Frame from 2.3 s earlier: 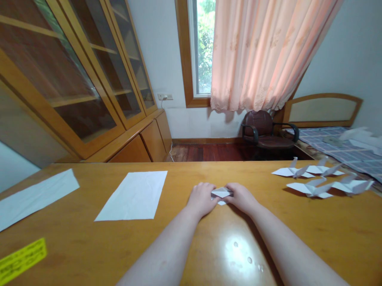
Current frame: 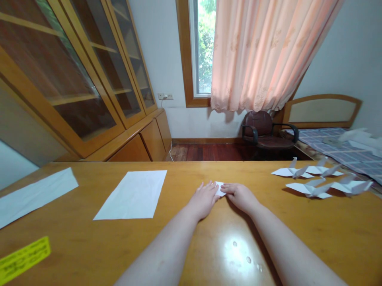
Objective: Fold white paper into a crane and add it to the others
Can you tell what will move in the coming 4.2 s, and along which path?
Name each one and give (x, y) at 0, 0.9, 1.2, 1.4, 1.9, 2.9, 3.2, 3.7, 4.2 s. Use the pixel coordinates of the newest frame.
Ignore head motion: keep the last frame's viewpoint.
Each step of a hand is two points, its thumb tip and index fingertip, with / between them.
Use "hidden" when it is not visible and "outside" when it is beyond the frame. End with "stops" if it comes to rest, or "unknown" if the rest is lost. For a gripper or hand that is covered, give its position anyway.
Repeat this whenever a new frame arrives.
left hand: (218, 197)/(221, 187) (209, 193)/(218, 185) (220, 201)/(216, 183) (221, 200)/(217, 183) (218, 195)/(216, 194) (211, 192)/(215, 189) (212, 192)/(217, 192) (215, 195)/(220, 189) (222, 205)/(224, 189)
right hand: (228, 194)/(218, 192) (227, 191)/(220, 189) (221, 199)/(216, 186) (219, 200)/(215, 184) (220, 196)/(215, 190) (225, 191)/(226, 192) (225, 191)/(222, 191) stops

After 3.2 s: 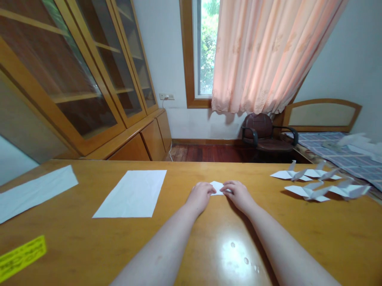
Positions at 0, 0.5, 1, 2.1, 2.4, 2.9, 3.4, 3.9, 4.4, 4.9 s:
left hand: (211, 193)/(216, 193) (214, 196)/(219, 190) (221, 206)/(223, 190) (213, 195)/(204, 180) (213, 190)/(211, 180) (215, 194)/(219, 189) (216, 197)/(216, 186) (213, 195)/(211, 182) (213, 195)/(221, 191) (219, 201)/(221, 196)

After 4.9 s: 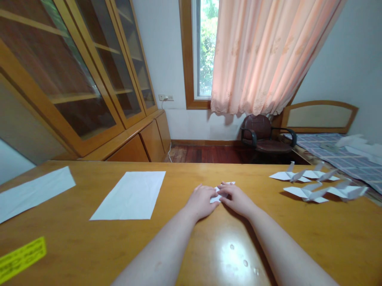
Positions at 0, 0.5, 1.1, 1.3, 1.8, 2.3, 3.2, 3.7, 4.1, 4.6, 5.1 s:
partly folded white paper crane: (217, 196) (216, 194) (217, 194) (217, 194) (216, 192) (216, 192) (218, 193) (215, 188) (215, 187) (217, 186) (219, 193)
left hand: (218, 202)/(220, 197) (217, 199)/(216, 195) (222, 202)/(216, 196) (220, 199)/(216, 195) (213, 194)/(215, 195) (212, 195)/(215, 194) (220, 203)/(222, 191) (220, 206)/(216, 186) unknown
right hand: (221, 199)/(216, 195) (218, 203)/(215, 194) (217, 201)/(215, 193) (217, 200)/(216, 193) (220, 195)/(216, 194) (221, 195)/(218, 195) (223, 194)/(219, 194) (221, 194)/(217, 189) (219, 196)/(216, 190) (226, 188)/(224, 190) (220, 199)/(215, 187)

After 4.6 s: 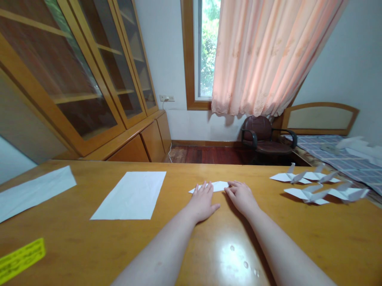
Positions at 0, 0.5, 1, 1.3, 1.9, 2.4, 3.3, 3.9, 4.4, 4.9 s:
partly folded white paper crane: (217, 187) (219, 193) (218, 191) (217, 191) (215, 191) (215, 191) (218, 199) stops
right hand: (226, 188)/(224, 190) (220, 199)/(216, 187) (222, 194)/(217, 189) (223, 194)/(218, 190) (223, 194)/(218, 189) (223, 194)/(219, 190) (223, 193)/(219, 195) (222, 197)/(220, 197) (221, 198)/(218, 193) (222, 198)/(218, 193)

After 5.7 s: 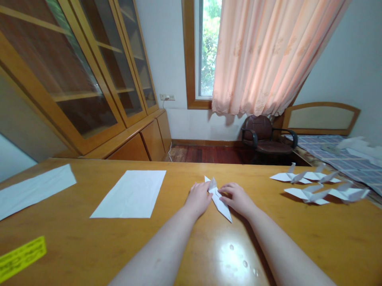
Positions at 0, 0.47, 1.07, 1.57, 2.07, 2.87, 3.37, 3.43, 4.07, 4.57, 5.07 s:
left hand: (212, 194)/(212, 187) (212, 194)/(213, 189) (212, 194)/(213, 189) (212, 194)/(213, 189) (212, 193)/(214, 191) (210, 193)/(205, 175) (211, 194)/(211, 188) (211, 194)/(212, 188) (210, 193)/(211, 189) (209, 194)/(213, 194) (209, 194)/(214, 195)

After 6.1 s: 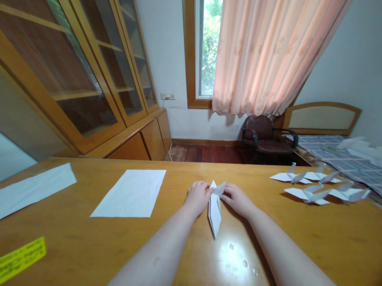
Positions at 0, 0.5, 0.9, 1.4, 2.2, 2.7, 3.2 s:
left hand: (213, 188)/(212, 188) (214, 193)/(215, 189) (212, 188)/(212, 185) (211, 189)/(212, 186) (214, 189)/(213, 190) (219, 191)/(222, 187) (217, 193)/(216, 190)

